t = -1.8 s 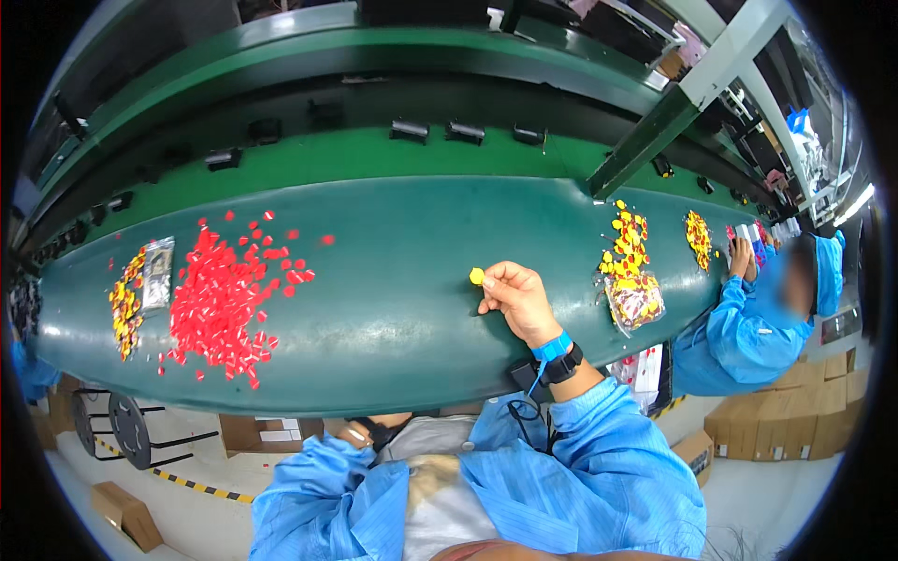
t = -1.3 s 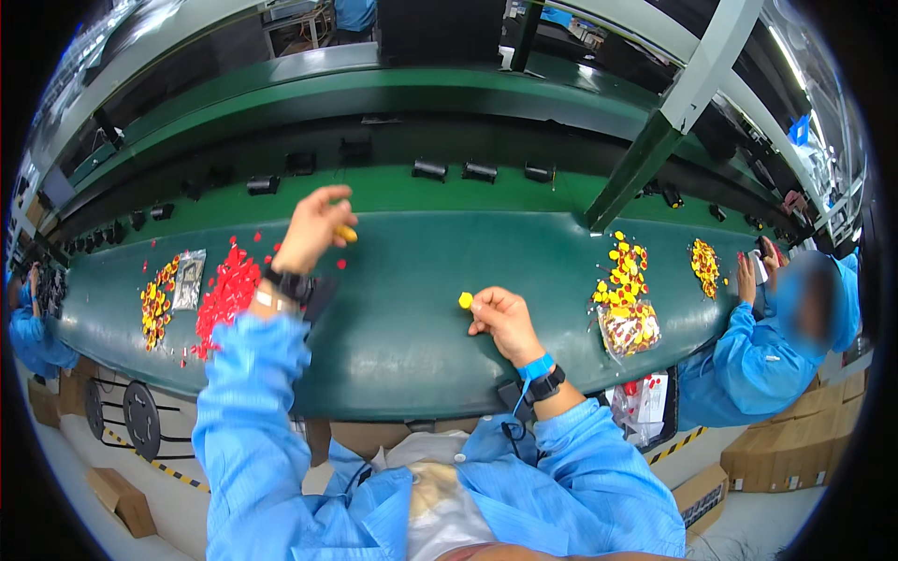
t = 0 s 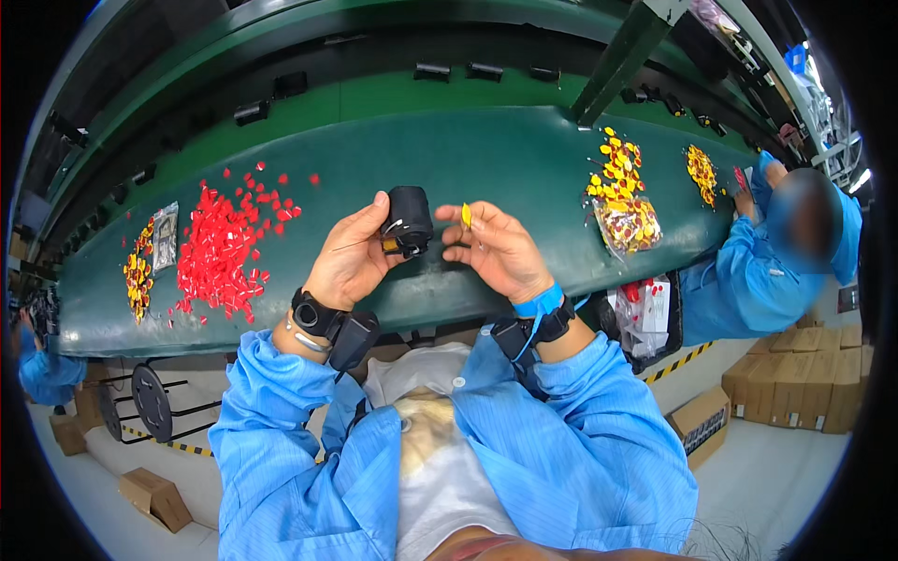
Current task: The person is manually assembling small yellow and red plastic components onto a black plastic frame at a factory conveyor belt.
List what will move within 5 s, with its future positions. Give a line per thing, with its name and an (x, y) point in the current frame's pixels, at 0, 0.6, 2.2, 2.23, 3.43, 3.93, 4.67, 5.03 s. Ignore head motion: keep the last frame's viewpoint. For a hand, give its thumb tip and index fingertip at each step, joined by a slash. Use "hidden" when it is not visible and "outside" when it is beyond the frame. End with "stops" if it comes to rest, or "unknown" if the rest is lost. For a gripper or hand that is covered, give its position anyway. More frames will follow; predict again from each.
black plastic housing: (407, 219) (437, 229) (429, 264) (429, 264) (422, 268) (413, 199) (465, 62) (483, 69)
yellow hexagonal piece: (466, 215) (481, 233) (434, 270) (434, 270) (427, 278) (420, 208) (470, 71) (486, 78)
left hand: (379, 194)/(405, 198) (420, 248)/(422, 222) (431, 286)/(431, 276) (432, 286)/(432, 276) (432, 290)/(427, 293) (402, 231)/(398, 226) (442, 72)/(448, 55) (401, 158)/(407, 144)
right hand: (476, 220)/(466, 217) (491, 231)/(477, 236) (454, 269)/(456, 275) (454, 269)/(456, 275) (434, 277)/(434, 274) (465, 240)/(464, 210) (594, 171)/(599, 165) (590, 156)/(592, 154)

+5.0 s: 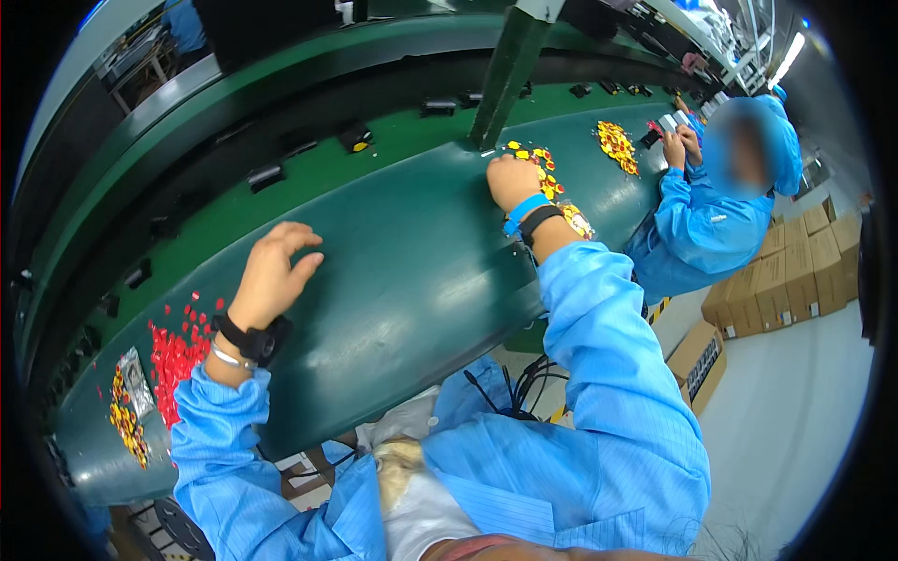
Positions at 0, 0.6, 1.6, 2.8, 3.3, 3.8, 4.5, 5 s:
black plastic housing: (163, 227) (163, 227) (163, 227) (163, 227) (266, 145) (315, 222) (396, 347) (417, 383)
yellow hexagonal piece: hidden (365, 308) (379, 340) (407, 240) (399, 252) (410, 243) (410, 334) (419, 364)
left hand: (314, 257)/(316, 241) (360, 310)/(361, 302) (371, 343)/(373, 337) (215, 230)/(217, 231) (250, 164)/(253, 157) (282, 229)/(297, 233) (364, 331)/(345, 297) (399, 371)/(393, 333)
right hand: (499, 175)/(500, 171) (393, 280)/(386, 279) (397, 328)/(396, 338) (419, 245)/(414, 258) (408, 261)/(401, 275) (421, 249)/(414, 258) (425, 311)/(415, 318) (429, 337)/(426, 340)

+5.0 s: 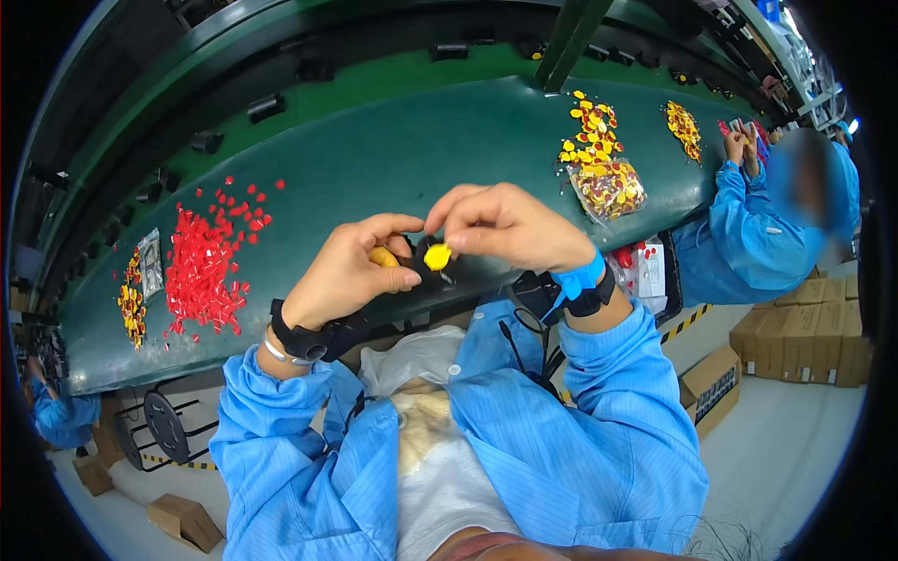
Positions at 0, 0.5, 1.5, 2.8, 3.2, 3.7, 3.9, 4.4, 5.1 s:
black plastic housing: (425, 255) (405, 232) (397, 233) (460, 39) stops
yellow hexagonal piece: (436, 257) (408, 240) (399, 246) (461, 47) stops
yellow hexagonal piece: hidden hidden hidden hidden (520, 116) (405, 198) (408, 212) (401, 217) (428, 193)
left hand: (416, 273)/(419, 233) (412, 258)/(407, 253) (409, 265)/(402, 262) (412, 63)/(413, 43) (385, 164)/(387, 150) (389, 208)/(391, 195) (390, 222)/(395, 213) (400, 225)/(401, 227) (270, 202)/(274, 194)
right hand: (455, 237)/(451, 242) (440, 238)/(435, 249) (424, 241)/(413, 218) (571, 155)/(571, 150) (523, 115)/(524, 116) (434, 187)/(421, 188) (422, 215)/(414, 224) (425, 230)/(421, 222) (440, 204)/(438, 203)

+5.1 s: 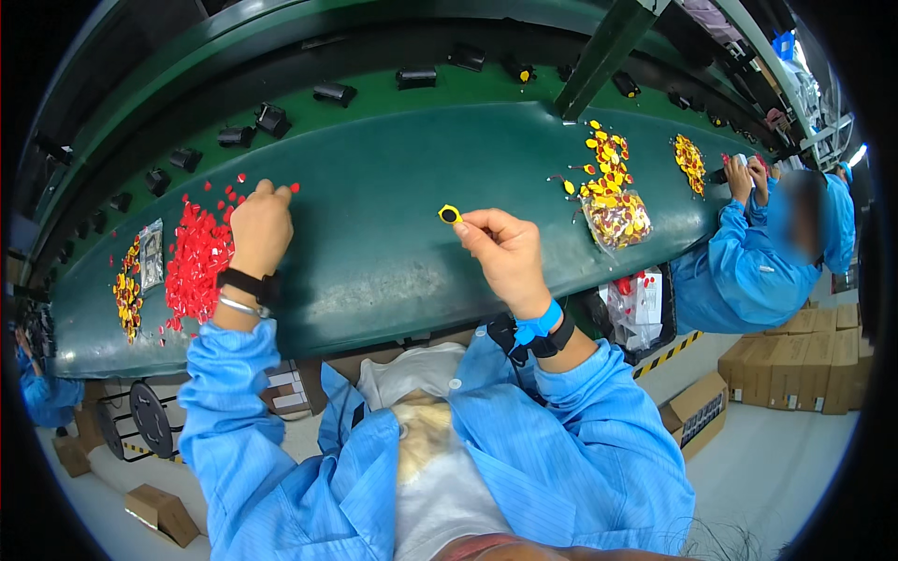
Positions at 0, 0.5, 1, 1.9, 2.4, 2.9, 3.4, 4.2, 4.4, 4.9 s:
black plastic housing: (333, 94) (333, 94) (333, 94) (386, 84) (400, 160) (400, 252) (402, 254) (394, 239) (400, 237) (462, 56)
yellow hexagonal piece: (449, 215) (432, 210) (369, 265) (495, 171) (476, 193) (408, 258) (411, 262) (398, 258) (417, 220) (462, 132)
left hand: (283, 207)/(287, 200) (318, 215)/(324, 186) (395, 269)/(398, 262) (375, 73)/(374, 86) (390, 185)/(394, 188) (418, 270)/(418, 260) (422, 274)/(420, 271) (413, 281)/(405, 280) (413, 285)/(405, 282) (441, 91)/(441, 83)
right hand: (461, 226)/(458, 224) (448, 226)/(446, 216) (413, 269)/(403, 260) (493, 209)/(494, 213) (483, 217)/(482, 223) (440, 256)/(440, 262) (437, 263)/(441, 267) (412, 271)/(413, 266) (413, 269)/(414, 265) (556, 182)/(564, 167)

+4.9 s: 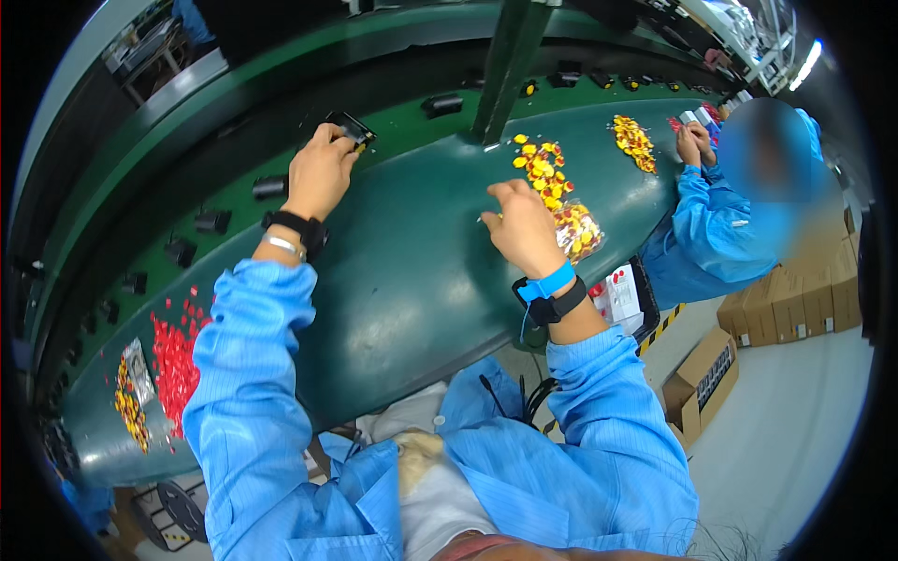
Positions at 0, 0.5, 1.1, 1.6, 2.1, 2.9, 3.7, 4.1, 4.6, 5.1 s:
black plastic housing: (347, 132) (377, 132) (377, 132) (377, 132) (377, 132) (377, 132) (377, 132) (377, 132) hidden hidden
black plastic housing: (212, 222) (212, 222) (212, 222) (212, 222) (212, 222) (212, 222) (291, 172) (330, 268) (351, 337) (341, 345)
yellow hexagonal piece: (356, 227) (382, 136) (382, 136) (382, 136) (382, 136) (382, 136) (382, 136) (382, 136) hidden hidden
yellow hexagonal piece: hidden (482, 196) (344, 355) (372, 391) (348, 454) (421, 279) (393, 232) (404, 247) (338, 361) (332, 361)
left hand: (350, 159)/(348, 151) (370, 175)/(371, 160) (359, 328)/(359, 316) (377, 366)/(373, 352) (334, 378)/(339, 373) (220, 326)/(221, 327) (281, 165)/(282, 172) (326, 284)/(329, 286) (364, 353)/(357, 350) (364, 355)/(356, 354)
right hand: (488, 220)/(492, 201) (491, 194)/(488, 195) (396, 321)/(380, 308) (397, 343)/(396, 349) (374, 385)/(373, 388) (442, 266)/(436, 274) (411, 246)/(410, 252) (426, 245)/(424, 251) (373, 333)/(377, 340) (371, 335)/(381, 339)

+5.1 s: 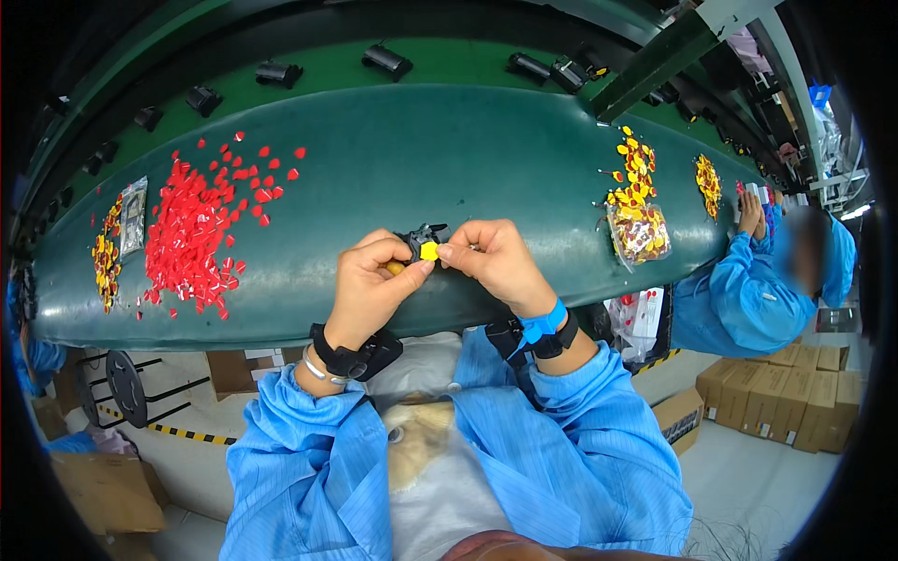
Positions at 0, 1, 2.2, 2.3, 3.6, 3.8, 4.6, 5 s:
black plastic housing: (421, 243) (461, 219) (559, 54) stops
yellow hexagonal piece: (429, 251) (455, 235) (569, 68) (569, 68) (569, 68) (569, 68) hidden hidden
yellow hexagonal piece: hidden hidden hidden hidden (441, 219) (436, 236) (447, 243) (469, 155)
red backing film: hidden hidden hidden hidden (440, 219) (434, 237) (431, 230) hidden
left hand: (428, 267)/(417, 263) (425, 258)/(413, 256) (394, 175)/(398, 171) (390, 174)/(395, 171) (424, 231)/(425, 206) (425, 239)/(429, 220) (414, 228)/(414, 223) (282, 180)/(285, 176)
right hand: (442, 248)/(449, 257) (437, 246)/(434, 230) (608, 174)/(607, 166) (609, 175)/(607, 168) (467, 227)/(458, 232) (460, 241)/(450, 256) (467, 243)/(462, 253) (484, 164)/(482, 175)

